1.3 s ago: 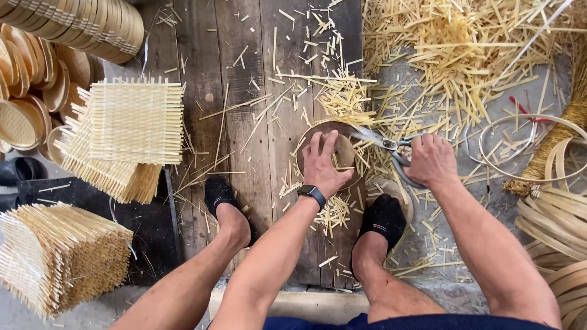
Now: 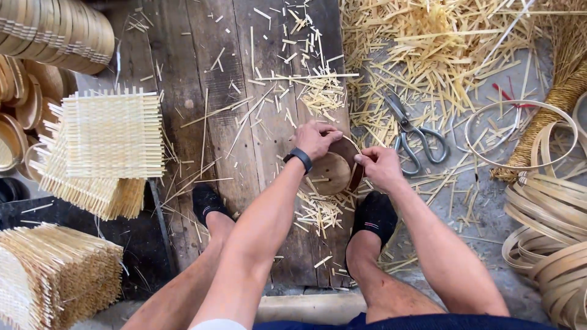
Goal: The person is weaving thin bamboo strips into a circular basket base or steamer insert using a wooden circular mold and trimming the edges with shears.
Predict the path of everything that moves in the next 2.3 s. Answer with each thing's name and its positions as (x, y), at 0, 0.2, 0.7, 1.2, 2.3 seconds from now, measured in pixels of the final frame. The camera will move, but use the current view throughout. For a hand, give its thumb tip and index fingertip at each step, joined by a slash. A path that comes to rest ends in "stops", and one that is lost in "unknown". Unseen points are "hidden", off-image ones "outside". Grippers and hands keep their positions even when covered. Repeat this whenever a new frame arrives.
round wooden mold: (331, 168) (331, 168) (324, 167) (325, 150) (366, 185)
round woven bamboo basket: (334, 165) (332, 163) (324, 167) (326, 152) (311, 189)
left hand: (341, 133)/(335, 131) (338, 132)/(331, 131) (295, 157)/(292, 157) (308, 172)/(313, 174) (277, 171)/(275, 172)
right hand: (355, 158)/(357, 156) (353, 157)/(356, 160) (352, 174)/(350, 174) (351, 173)/(347, 171) (383, 195)/(381, 167)

